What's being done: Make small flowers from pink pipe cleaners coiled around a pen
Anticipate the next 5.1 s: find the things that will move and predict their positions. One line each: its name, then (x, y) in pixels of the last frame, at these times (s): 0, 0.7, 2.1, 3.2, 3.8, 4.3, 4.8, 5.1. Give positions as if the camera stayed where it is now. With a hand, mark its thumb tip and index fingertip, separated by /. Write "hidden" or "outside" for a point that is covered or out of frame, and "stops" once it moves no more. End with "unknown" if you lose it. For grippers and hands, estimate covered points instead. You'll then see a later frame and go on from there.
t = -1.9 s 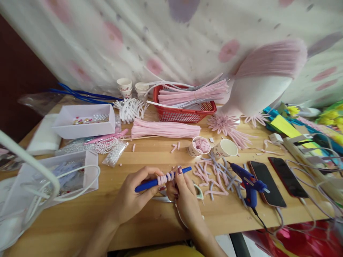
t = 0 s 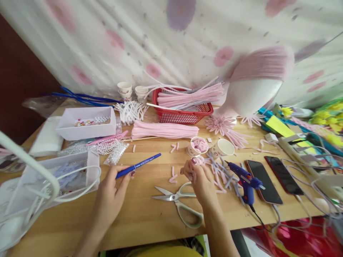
blue pen: (137, 166) (157, 156) stops
coiled pink pipe cleaner: (196, 162) (165, 185) (159, 188) (162, 189) (164, 195) (161, 188) (165, 183) (164, 182)
left hand: (132, 173)/(133, 170) (166, 190)/(167, 178) (156, 179)/(158, 193) (164, 190)/(159, 195) (163, 188)/(158, 193) (162, 187)/(159, 190) (157, 185)/(165, 182) (161, 182)/(164, 181)
right hand: (189, 160)/(190, 173) (163, 185)/(161, 192) (171, 173)/(167, 186) (162, 189)/(164, 195) (169, 196)/(167, 196) (165, 196)/(169, 197) (168, 188)/(169, 195) (163, 195)/(165, 197)

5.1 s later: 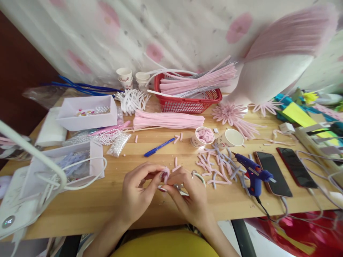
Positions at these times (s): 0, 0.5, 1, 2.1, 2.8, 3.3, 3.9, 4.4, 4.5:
coiled pink pipe cleaner: (166, 173) (169, 180) (166, 183) (161, 170) (168, 197) (158, 192) (151, 186) (162, 184) (164, 185)
left hand: (162, 173)/(166, 172) (167, 178)/(169, 182) (167, 175)/(166, 183) (161, 167)/(163, 170) (167, 196)/(166, 202) (164, 176)/(155, 193) (157, 173)/(149, 191) (155, 181)/(165, 185) (156, 181)/(166, 185)
right hand: (164, 185)/(167, 188) (160, 187)/(166, 174) (172, 177)/(173, 189) (166, 176)/(162, 168) (169, 195)/(171, 202) (162, 189)/(164, 203) (163, 187)/(155, 192) (160, 181)/(165, 190) (162, 185)/(168, 192)

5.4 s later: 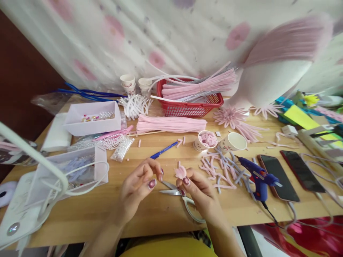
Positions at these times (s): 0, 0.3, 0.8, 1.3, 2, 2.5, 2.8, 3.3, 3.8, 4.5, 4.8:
coiled pink pipe cleaner: (181, 172) (171, 180) (167, 176) (168, 169) (169, 173) (168, 173) (169, 172) (171, 171) (171, 170) (167, 167) (167, 167)
left hand: (156, 178)/(151, 183) (174, 181)/(177, 179) (164, 172)/(167, 170) (160, 173)/(169, 168) (160, 176)/(163, 161) (157, 174)/(158, 163) (162, 176)/(160, 167) (164, 179)/(175, 173) (166, 175)/(171, 169) (166, 166)/(167, 173) (167, 167)/(168, 172)
right hand: (183, 178)/(179, 186) (177, 182)/(169, 187) (174, 180)/(169, 183) (169, 179)/(163, 172) unknown

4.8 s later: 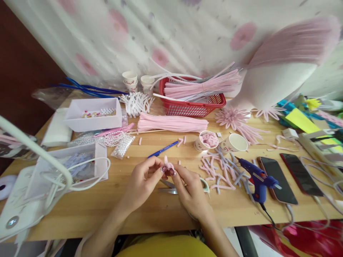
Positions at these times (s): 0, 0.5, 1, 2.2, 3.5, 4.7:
coiled pink pipe cleaner: (168, 166) (168, 170) (170, 164) (178, 169) stops
left hand: (167, 166)/(169, 171) (166, 173)/(169, 177) (164, 167)/(162, 173) (175, 174)/(170, 184) (174, 171)/(173, 184) (171, 176)/(174, 177)
right hand: (172, 173)/(162, 169) (171, 174)/(165, 175) (174, 170)/(169, 170) (180, 168)/(175, 175) stops

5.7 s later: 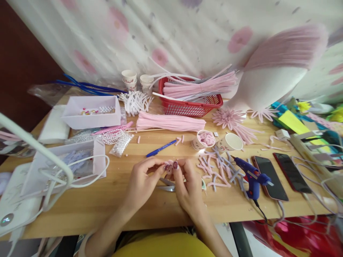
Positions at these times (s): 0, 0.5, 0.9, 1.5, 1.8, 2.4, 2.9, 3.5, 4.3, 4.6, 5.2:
coiled pink pipe cleaner: (171, 166) (172, 167) (169, 171) (166, 168) (164, 167) (166, 171) (167, 176) (166, 174) (167, 173) (168, 173) (166, 167)
left hand: (168, 165)/(170, 169) (168, 165)/(169, 173) (167, 160)/(166, 177) (164, 163)/(165, 166) (163, 161)/(161, 168) (164, 169)/(163, 170) (165, 170)/(164, 176) (165, 174)/(164, 174) (169, 165)/(166, 167) (172, 170)/(168, 173) (171, 164)/(166, 167)
right hand: (173, 166)/(172, 170) (173, 163)/(175, 178) (173, 165)/(172, 177) (170, 169)/(167, 178) (169, 168)/(167, 176) (173, 169)/(168, 177) (173, 171)/(168, 180) (170, 172)/(168, 181) (173, 177)/(170, 179) (178, 176)/(167, 174) (175, 170)/(167, 167)

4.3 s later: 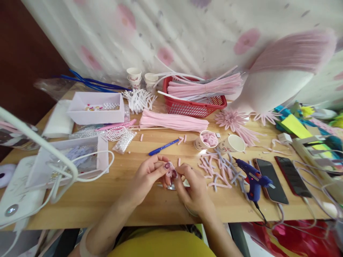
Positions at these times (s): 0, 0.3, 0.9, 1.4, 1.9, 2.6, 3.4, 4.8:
coiled pink pipe cleaner: (170, 171) (171, 171) (169, 165) (166, 164) (172, 169) (165, 168) (178, 176) (173, 169)
left hand: (173, 163)/(169, 165) (176, 168)/(171, 171) (174, 162)/(169, 165) (162, 162)/(167, 164) (163, 165)/(168, 168) (164, 162)/(166, 167) (180, 178)/(182, 180) (172, 166)/(168, 178)
right hand: (175, 175)/(172, 177) (181, 174)/(171, 172) (178, 169)/(170, 165) (175, 165)/(171, 167) (171, 169)/(173, 175) (169, 178)/(165, 181) (181, 172)/(182, 178) (176, 164)/(175, 182)

